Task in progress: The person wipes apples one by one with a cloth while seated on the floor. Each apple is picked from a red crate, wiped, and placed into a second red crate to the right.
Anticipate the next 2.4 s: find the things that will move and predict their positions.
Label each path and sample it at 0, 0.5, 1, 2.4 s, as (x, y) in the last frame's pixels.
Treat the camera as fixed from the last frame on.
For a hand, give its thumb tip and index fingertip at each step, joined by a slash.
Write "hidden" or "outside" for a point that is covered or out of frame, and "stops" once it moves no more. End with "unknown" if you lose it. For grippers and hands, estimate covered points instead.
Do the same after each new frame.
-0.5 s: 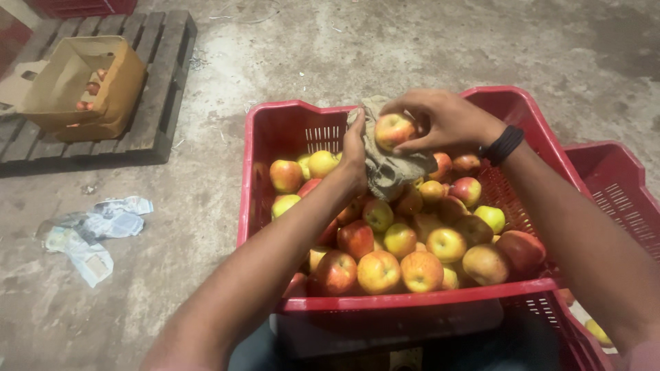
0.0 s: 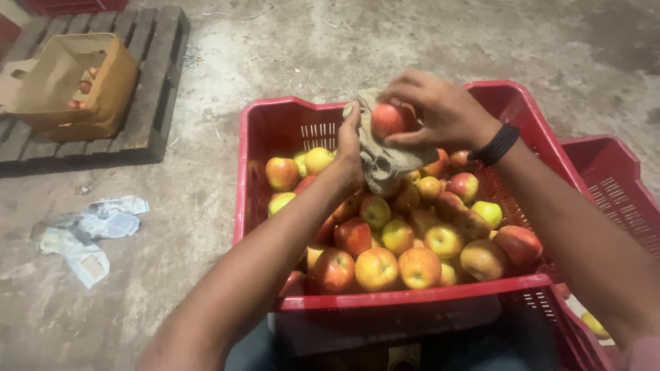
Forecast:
red and yellow apple: (392, 121) (393, 103) (387, 121) (476, 99)
beige wiping cloth: (387, 157) (387, 151) (386, 161) (377, 135)
left hand: (356, 102)/(398, 106) (354, 97)/(394, 99) (355, 105)/(395, 114) (346, 99)/(379, 99)
right hand: (389, 142)/(376, 98) (393, 135)/(387, 88) (385, 140)/(384, 102) (477, 115)/(470, 92)

